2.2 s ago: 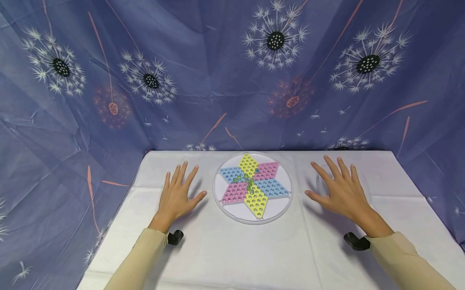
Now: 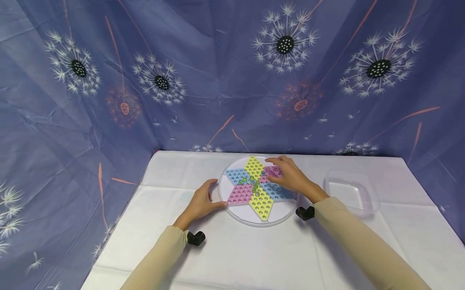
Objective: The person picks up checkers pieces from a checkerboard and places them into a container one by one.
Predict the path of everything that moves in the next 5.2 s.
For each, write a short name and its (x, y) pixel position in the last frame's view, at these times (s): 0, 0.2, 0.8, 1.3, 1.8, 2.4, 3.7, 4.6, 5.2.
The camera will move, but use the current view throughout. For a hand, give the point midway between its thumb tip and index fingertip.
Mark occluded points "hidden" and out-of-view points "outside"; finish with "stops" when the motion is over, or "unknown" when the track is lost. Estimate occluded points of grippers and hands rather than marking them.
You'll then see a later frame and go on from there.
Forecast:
blue glass marble: (263, 173) (263, 173) (263, 174) (262, 174) (262, 173) (261, 163) (294, 163) (336, 174) (337, 181)
right hand: (271, 170) (268, 171) (268, 174) (267, 175) (267, 175) (266, 164) (299, 165) (341, 176) (341, 183)

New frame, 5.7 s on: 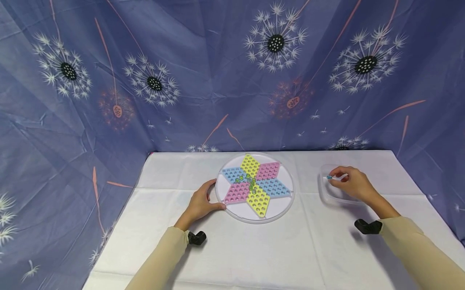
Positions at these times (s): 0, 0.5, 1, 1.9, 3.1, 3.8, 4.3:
right hand: (334, 179) (333, 176) (332, 174) (320, 163) (275, 159) (261, 169) (258, 178)

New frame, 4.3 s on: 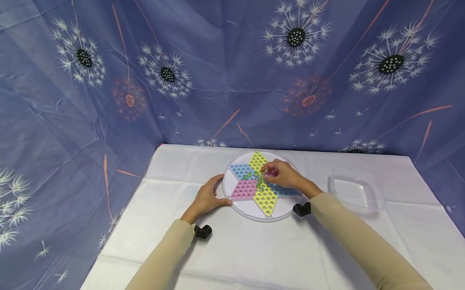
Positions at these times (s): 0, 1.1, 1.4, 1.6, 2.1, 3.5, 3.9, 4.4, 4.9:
yellow-green glass marble: (262, 177) (262, 177) (262, 177) (263, 175) (261, 166) (271, 167) (282, 167) (307, 171) (330, 174)
right hand: (267, 177) (267, 179) (267, 179) (267, 177) (265, 169) (276, 169) (286, 170) (311, 173) (334, 176)

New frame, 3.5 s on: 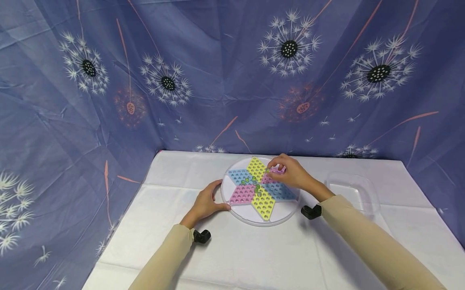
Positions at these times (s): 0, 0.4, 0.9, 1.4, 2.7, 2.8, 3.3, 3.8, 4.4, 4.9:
yellow-green glass marble: (268, 171) (278, 171) (302, 175) (324, 177) (337, 183) (336, 183) (334, 185) (334, 189) (334, 194) (334, 194)
right hand: (273, 173) (283, 174) (307, 176) (328, 179) (342, 184) (340, 185) (338, 187) (339, 184) (339, 181) (333, 177)

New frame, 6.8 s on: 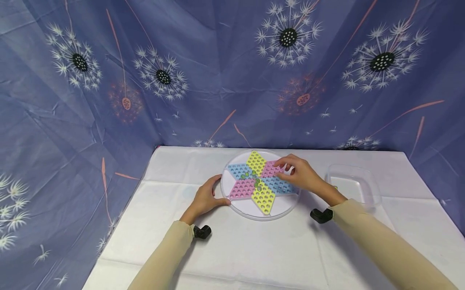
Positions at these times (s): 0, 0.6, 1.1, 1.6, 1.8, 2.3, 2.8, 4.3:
pale blue glass marble: (259, 188) (259, 188) (259, 188) (259, 188) (260, 188) (260, 188) (260, 185) (278, 174)
right hand: (280, 172) (271, 175) (265, 184) (264, 191) (264, 191) (264, 191) (264, 187) (283, 177)

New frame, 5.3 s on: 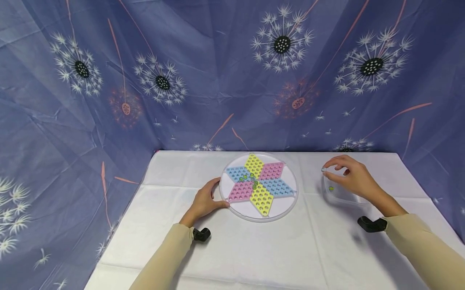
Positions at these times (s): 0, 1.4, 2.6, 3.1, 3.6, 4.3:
pale blue glass marble: (323, 170) (331, 178) (328, 178) hidden hidden hidden
right hand: (329, 172) (336, 179) (337, 178) (336, 176) (334, 171) (309, 170)

